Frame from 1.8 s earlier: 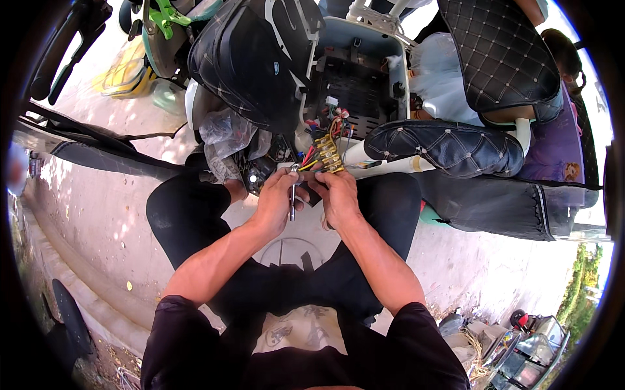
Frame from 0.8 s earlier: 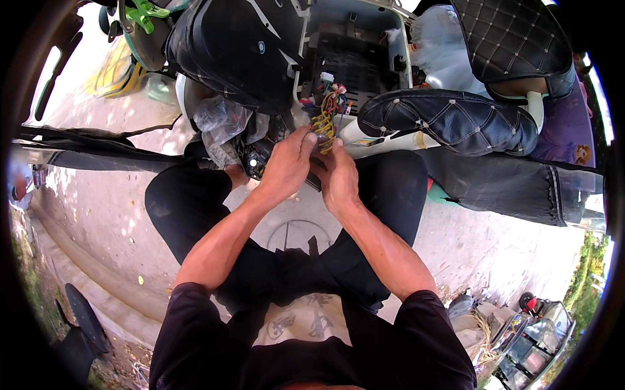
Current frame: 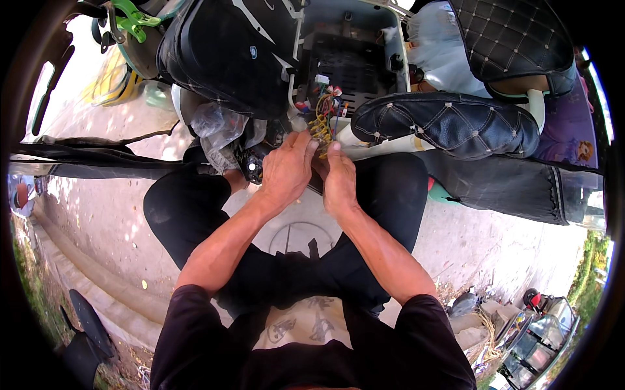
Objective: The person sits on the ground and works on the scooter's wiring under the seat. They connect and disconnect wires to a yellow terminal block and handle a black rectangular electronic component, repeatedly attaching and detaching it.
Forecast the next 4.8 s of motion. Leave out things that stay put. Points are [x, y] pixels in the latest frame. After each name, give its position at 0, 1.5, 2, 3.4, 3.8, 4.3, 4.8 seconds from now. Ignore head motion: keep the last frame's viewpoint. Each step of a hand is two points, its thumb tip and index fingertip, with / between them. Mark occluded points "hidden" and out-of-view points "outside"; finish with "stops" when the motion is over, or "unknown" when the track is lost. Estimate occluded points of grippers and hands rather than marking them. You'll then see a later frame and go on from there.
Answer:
metal socket wrench: hidden [306, 138] [308, 136] hidden hidden hidden [357, 252]
left hand: [313, 144]/[307, 144] [298, 137]/[295, 146] [305, 138]/[301, 148] [313, 138]/[304, 144] [314, 141]/[304, 143] [311, 141]/[303, 143] [351, 255]/[346, 245]

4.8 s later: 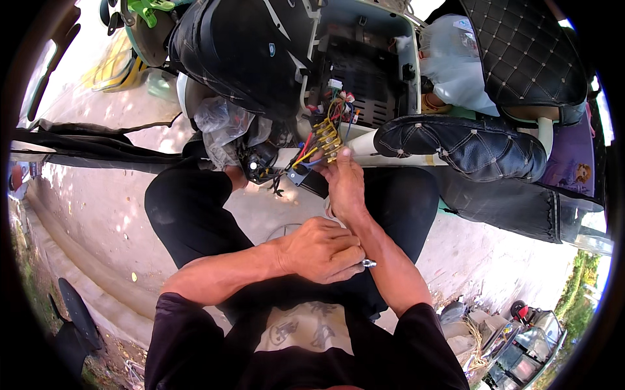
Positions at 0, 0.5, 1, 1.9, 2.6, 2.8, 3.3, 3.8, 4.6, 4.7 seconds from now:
metal socket wrench: [363, 262] [320, 182] [287, 162] [284, 157] [279, 153] [279, 149] [292, 141] hidden hidden hidden
left hand: [357, 265]/[353, 255] [326, 197]/[318, 196] [306, 168]/[307, 158] [300, 165]/[300, 159] [296, 154]/[296, 151] [296, 151]/[297, 146] [311, 148]/[309, 144] [310, 147]/[309, 149] [294, 150]/[294, 155] [305, 148]/[302, 152]
right hand: [348, 147]/[321, 149] [354, 146]/[326, 147] [355, 144]/[329, 145] [327, 155]/[325, 149] [321, 162]/[322, 157] [321, 165]/[321, 157] [320, 169]/[322, 163] [325, 171]/[324, 159] [332, 164]/[330, 157] [332, 165]/[330, 159]

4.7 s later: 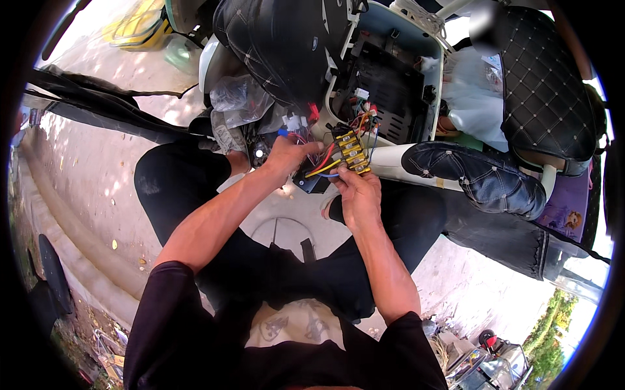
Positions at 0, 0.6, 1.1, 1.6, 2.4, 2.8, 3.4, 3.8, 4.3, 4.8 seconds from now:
yellow terminal block: [353, 152] [351, 151] [350, 144] [343, 141] [348, 148] [350, 149] [351, 152] [349, 152] [349, 151] [355, 144]
metal socket wrench: hidden hidden hidden hidden hidden hidden [311, 126] [324, 121] [315, 125] hidden
left hand: [319, 147]/[315, 150] [322, 142]/[324, 147] [319, 136]/[315, 143] [317, 141]/[315, 147] [318, 144]/[318, 150] [319, 135]/[315, 143] [324, 136]/[315, 126] [328, 131]/[327, 122] [328, 131]/[319, 129] [291, 148]/[298, 156]
right hand: [344, 169]/[343, 162] [341, 167]/[341, 159] [342, 160]/[340, 152] [334, 154]/[334, 149] [337, 161]/[336, 156] [343, 162]/[341, 158] [341, 164]/[340, 157] [341, 166]/[340, 159] [342, 165]/[339, 159] [348, 157]/[344, 151]

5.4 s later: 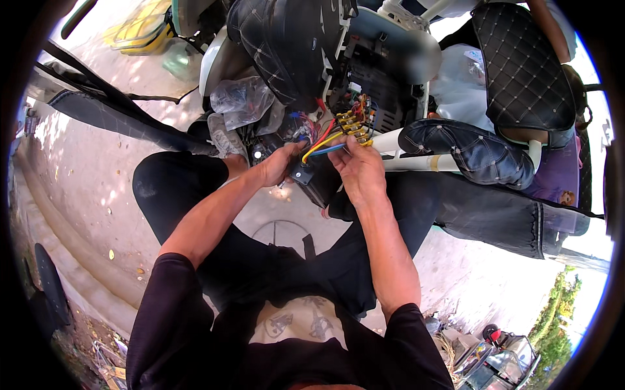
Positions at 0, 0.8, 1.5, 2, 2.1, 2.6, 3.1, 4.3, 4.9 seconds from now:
yellow terminal block: [354, 129] [359, 111] [383, 96] stops
black ribbed controller box with wires: [315, 179] [287, 197] [323, 160] [328, 151] [336, 143] [335, 146] [335, 146] [320, 161] [317, 168]
left hand: [298, 148]/[311, 154] [277, 157]/[297, 152] [323, 121]/[321, 121] [318, 122]/[320, 130] [316, 131]/[316, 141] [314, 134]/[313, 144] [315, 137]/[314, 144] [295, 134]/[303, 151] [294, 141]/[302, 153]
right hand: [353, 137]/[343, 136] [363, 119]/[343, 117] [329, 157]/[337, 135] [329, 153]/[342, 134] [337, 148]/[348, 130] [336, 148]/[347, 131] [334, 152]/[348, 131] [312, 168]/[331, 145] [308, 179]/[329, 151]

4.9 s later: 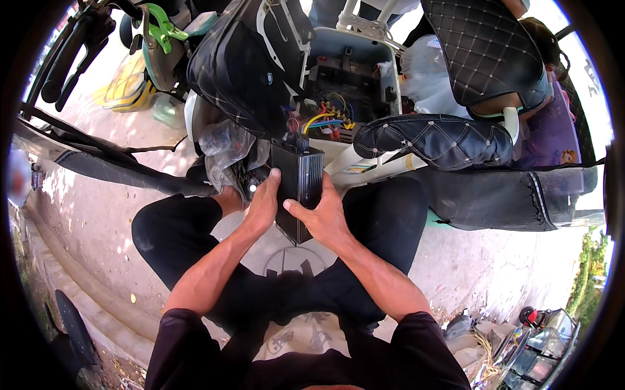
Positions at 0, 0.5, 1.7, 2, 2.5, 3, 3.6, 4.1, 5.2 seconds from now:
black ribbed controller box with wires: [297, 191] [305, 192] [282, 194] [284, 190] [270, 187] [270, 186] [278, 191] [289, 184] [297, 193]
left hand: [274, 170]/[288, 179] [280, 166]/[295, 175] [259, 178]/[279, 177] [260, 182]/[279, 179] [241, 159]/[271, 167] [238, 160]/[274, 167] [260, 183]/[280, 180] [295, 210]/[267, 172] [293, 208]/[270, 182]
right hand: [289, 202]/[307, 173] [290, 204]/[312, 176] [273, 196]/[302, 156] [274, 191]/[303, 153] [277, 189]/[290, 156] [279, 188]/[293, 155] [279, 189]/[292, 164] [282, 198]/[289, 175] [301, 207]/[302, 186]

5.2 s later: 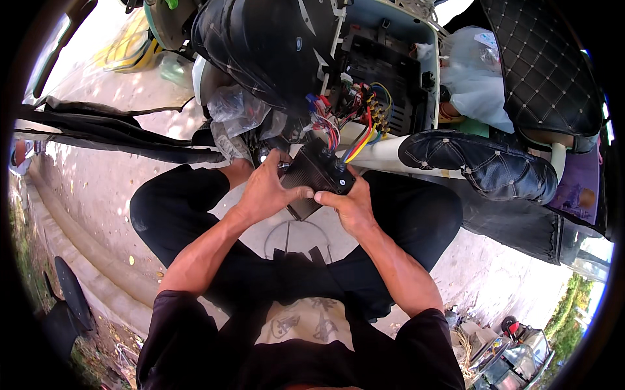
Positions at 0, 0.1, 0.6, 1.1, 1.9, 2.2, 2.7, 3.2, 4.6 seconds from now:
black ribbed controller box with wires: [314, 178] [316, 179] [317, 181] [314, 178] [313, 163] [313, 156] [290, 127] [295, 125] [311, 178]
metal socket wrench: [283, 167] [284, 168] [279, 166] [272, 179] [260, 203] [270, 202] [280, 199] [282, 198] [279, 166]
left hand: [308, 194]/[285, 160] [309, 193]/[286, 163] [301, 166]/[295, 158] [303, 175]/[303, 161] [294, 140]/[306, 153] [288, 131]/[307, 148] [286, 130]/[306, 134] [289, 127]/[311, 134] [293, 158]/[298, 148]
right hand: [317, 196]/[322, 171] [319, 198]/[323, 173] [323, 198]/[326, 176] [345, 168]/[341, 142] [366, 143]/[340, 125] [357, 147]/[334, 130] [332, 157]/[329, 126] [335, 160]/[332, 128] [330, 163]/[329, 148]

